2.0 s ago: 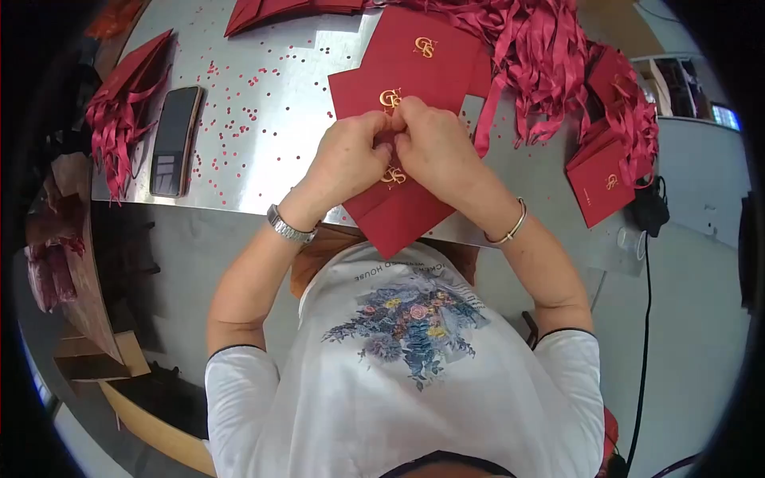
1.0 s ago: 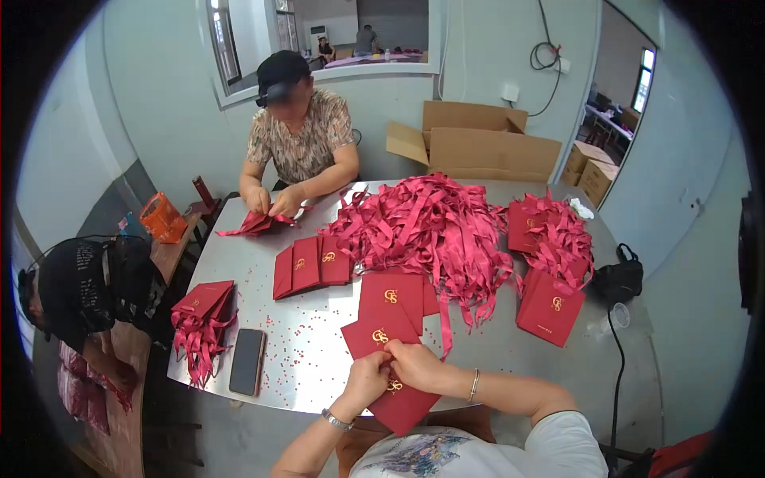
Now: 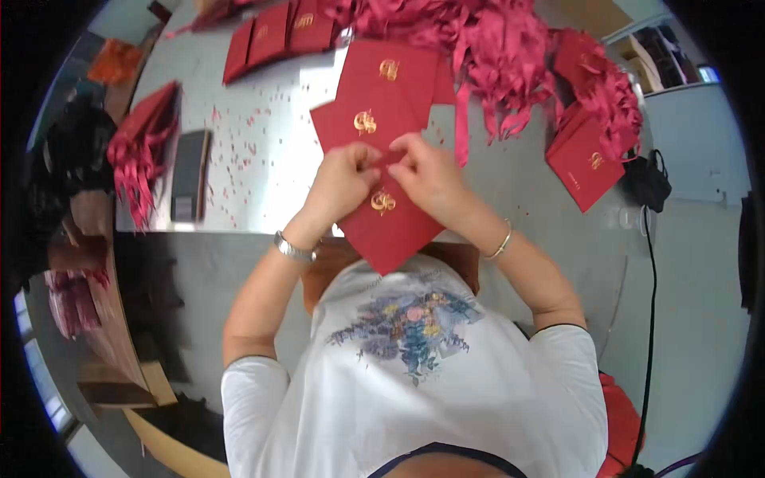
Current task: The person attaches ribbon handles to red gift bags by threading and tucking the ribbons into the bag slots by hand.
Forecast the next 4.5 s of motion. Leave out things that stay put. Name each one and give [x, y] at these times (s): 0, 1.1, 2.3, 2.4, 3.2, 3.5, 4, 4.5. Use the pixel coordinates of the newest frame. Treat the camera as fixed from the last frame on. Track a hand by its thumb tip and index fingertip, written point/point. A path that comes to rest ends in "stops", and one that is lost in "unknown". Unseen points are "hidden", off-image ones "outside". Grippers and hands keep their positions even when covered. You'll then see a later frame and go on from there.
red gift bag with gold logo: [387, 215] [386, 228] [393, 232] [395, 232] [400, 227] [402, 226] [399, 231] [403, 232]
pink satin ribbon: [461, 137] [458, 149] [390, 185] [393, 186] [403, 190] [395, 201] [371, 179] [372, 180]
left hand: [375, 174]/[377, 165] [374, 177]/[377, 172] [287, 176]/[286, 157] [307, 204]/[305, 189] [348, 224]/[339, 218] [352, 228]/[345, 222] [358, 230]/[351, 217] [355, 229]/[355, 219]
right hand: [395, 167]/[396, 149] [386, 178]/[390, 166] [388, 201]/[394, 166] [389, 202]/[393, 170] [497, 224]/[493, 205] [480, 283]/[460, 219] [384, 232]/[388, 228] [377, 227]/[386, 229]

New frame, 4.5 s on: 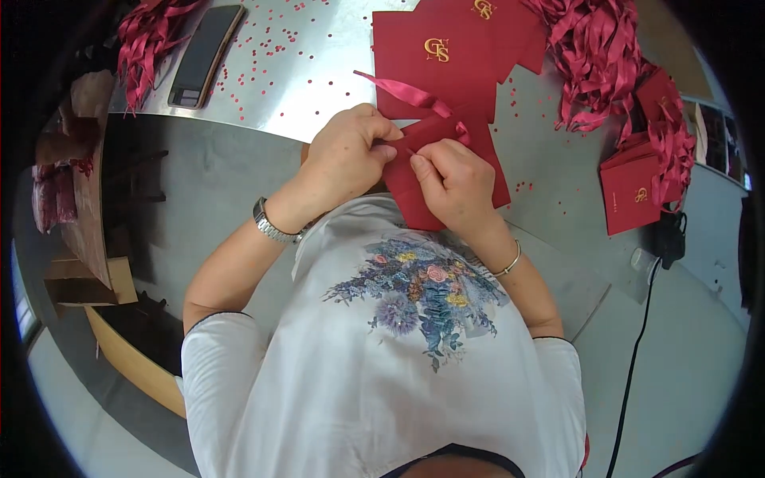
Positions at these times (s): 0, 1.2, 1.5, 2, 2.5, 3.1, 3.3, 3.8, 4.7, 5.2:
red gift bag with gold logo: [442, 173] [435, 171] [439, 166] [435, 167] [444, 148] [433, 146] [434, 146] [435, 142] [429, 143] [462, 75]
pink satin ribbon: [428, 103] [415, 94] [418, 93] [419, 95] [441, 100] [404, 71] [408, 72] [413, 62] [341, 53] [363, 71]
left hand: [387, 152]/[390, 140] [378, 141]/[374, 135] [376, 142]/[380, 137] [380, 116]/[392, 113] [379, 122]/[387, 120] [317, 45]/[322, 44] [330, 41]/[333, 38] [362, 42]/[386, 18] [436, 79]/[437, 59] [436, 10]/outside
right hand: [415, 158]/[424, 164] [402, 143]/[411, 147] [395, 145]/[403, 144] [400, 146]/[412, 149] [403, 171]/[420, 179] [431, 180]/[468, 119] [433, 177]/[463, 121] [436, 180]/[457, 131] [430, 176]/[450, 135] [560, 128]/[560, 106]

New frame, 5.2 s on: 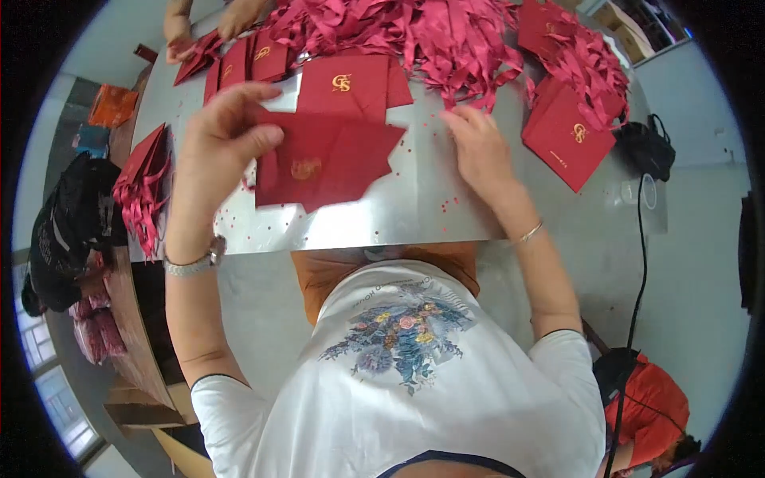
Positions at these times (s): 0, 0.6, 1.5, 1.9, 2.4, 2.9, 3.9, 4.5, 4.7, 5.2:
red gift bag with gold logo: [320, 161] [306, 257] [293, 232] [335, 206] [342, 205] [349, 207] [349, 210] [346, 218] stops
pink satin ribbon: [285, 185] [310, 193] [253, 181] [304, 141] [307, 141] [300, 151] [299, 152] [306, 152] [308, 152] [300, 151]
pink satin ribbon: hidden [428, 116] [381, 153] [403, 121] [404, 127] [410, 132] [409, 134] [410, 144] [352, 176] [353, 178]
left hand: [276, 132]/[278, 97] [293, 212]/[295, 191] [259, 233]/[249, 229] [313, 167]/[315, 159] [337, 172]/[334, 155] [334, 172]/[334, 159] [336, 174]/[334, 160] [325, 170]/[331, 167] [284, 166]/[288, 162] [307, 222]/[303, 208]
right hand: [458, 133]/[446, 115] [423, 162]/[424, 155] [373, 201]/[373, 195] [390, 160]/[389, 157] [344, 162]/[347, 159] [345, 158]/[346, 155] [341, 161]/[342, 148] [344, 183]/[349, 150] [346, 194]/[346, 156] [367, 188]/[357, 158]

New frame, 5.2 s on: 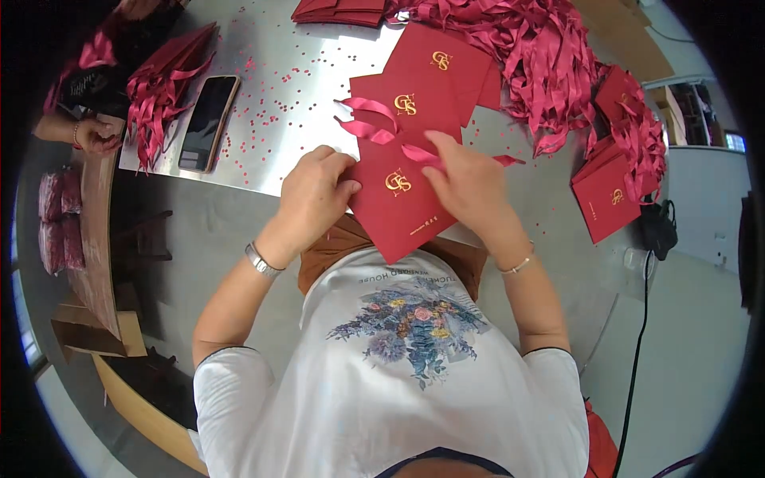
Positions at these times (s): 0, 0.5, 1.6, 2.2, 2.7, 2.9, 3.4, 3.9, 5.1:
red gift bag with gold logo: [399, 195] [402, 194] [403, 206] [402, 210] [405, 209] [405, 206] [404, 195] stops
pink satin ribbon: [421, 155] [454, 175] [413, 158] [367, 135] [392, 147] [396, 147] [431, 175] [419, 152] [397, 169]
left hand: [352, 183]/[352, 166] [349, 179]/[347, 163] [351, 187]/[351, 179] [352, 185]/[352, 179] [356, 177]/[362, 171] [360, 180]/[364, 175] [353, 171]/[356, 170] [351, 172]/[354, 171] [295, 135]/[296, 131]
right hand: [430, 171]/[434, 138] [538, 243]/[542, 212] [362, 190]/[371, 188] [358, 183]/[367, 172] [363, 190]/[375, 178] [363, 193]/[375, 177] [409, 225]/[436, 178] [398, 212]/[402, 195] [403, 199]/[443, 149]

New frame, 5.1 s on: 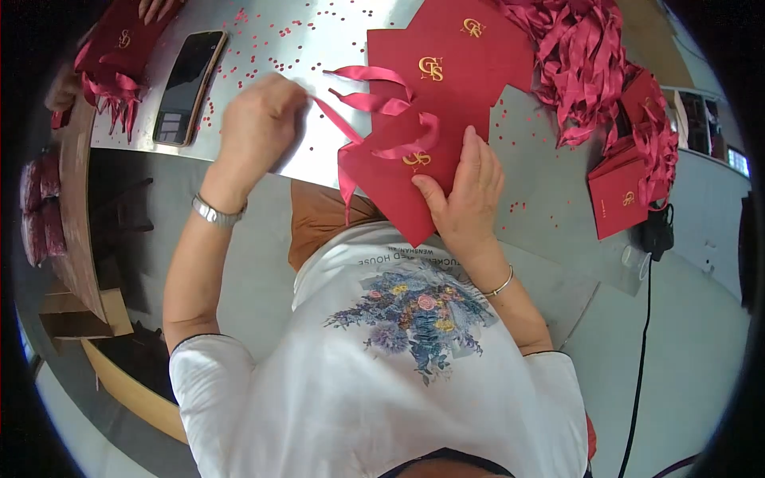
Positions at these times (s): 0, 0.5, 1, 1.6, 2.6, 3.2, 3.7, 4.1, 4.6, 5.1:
red gift bag with gold logo: [412, 171] [417, 169] [413, 170] [431, 171] [604, 198] [616, 211] stops
red gift bag with gold logo: [430, 78] [430, 78] [430, 78] [430, 78] [437, 82] [410, 126] [412, 154] [409, 167] [412, 177] [420, 180]
pink satin ribbon: [375, 74] [384, 74] [380, 67] [413, 83] hidden hidden hidden hidden hidden hidden
pink satin ribbon: [412, 143] [401, 136] [388, 133] [416, 131] hidden hidden hidden hidden hidden hidden
pink satin ribbon: hidden hidden hidden hidden hidden hidden [524, 111] [509, 109] [507, 104] [519, 110]
left hand: [294, 98]/[295, 93] [355, 96]/[359, 84] [349, 63]/[350, 54] [385, 143]/[368, 134] [414, 97]/[413, 54] [399, 91]/[399, 66] [411, 120]/[405, 91] [411, 131]/[412, 116] [411, 130]/[418, 114] [421, 133]/[429, 118]
right hand: [417, 178]/[469, 129] [418, 178]/[469, 130] [416, 178]/[465, 129] [441, 170]/[495, 129] [614, 219]/[628, 233] [531, 95]/[535, 85] [466, 148]/[475, 132] [433, 129]/[438, 125] [428, 119]/[437, 116] [423, 126]/[433, 114]

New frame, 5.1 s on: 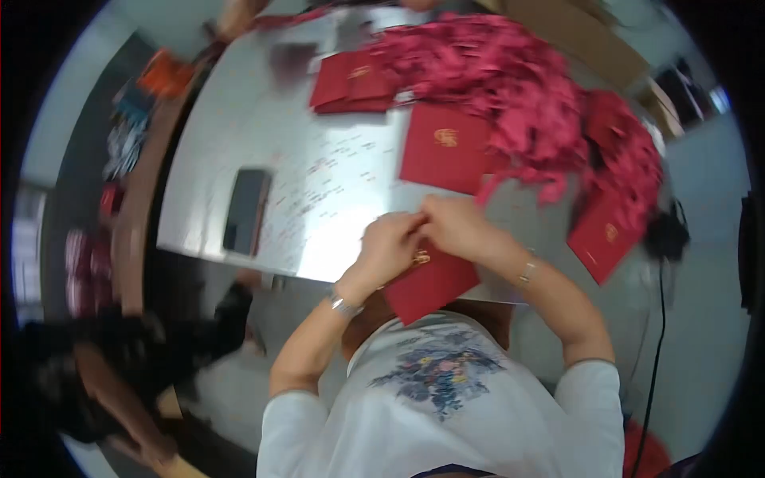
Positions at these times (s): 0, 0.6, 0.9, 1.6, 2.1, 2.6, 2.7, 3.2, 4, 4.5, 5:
red gift bag with gold logo: [426, 270] [408, 270] [416, 270] [435, 269] [444, 242] [412, 238] [412, 241] [420, 249] [413, 253] [416, 255] [416, 259]
pink satin ribbon: [488, 189] [473, 191] [481, 189] [405, 214] [412, 193] [456, 202] [449, 206] [430, 212] [381, 195] stops
left hand: [417, 234]/[421, 221] [397, 226]/[395, 226] [403, 223]/[398, 222] [403, 259]/[403, 240] [404, 229]/[399, 223] [377, 225]/[371, 223] [372, 231]/[369, 226] [380, 241]/[376, 231] stops
right hand: [419, 228]/[425, 216] [406, 242]/[419, 228] [421, 245]/[431, 229] [444, 225]/[444, 218] [467, 210]/[462, 193] [544, 241]/[539, 212] [537, 249]/[533, 218] [402, 246]/[403, 241] [387, 237]/[401, 241] [396, 240]/[406, 241] [393, 238]/[406, 238]

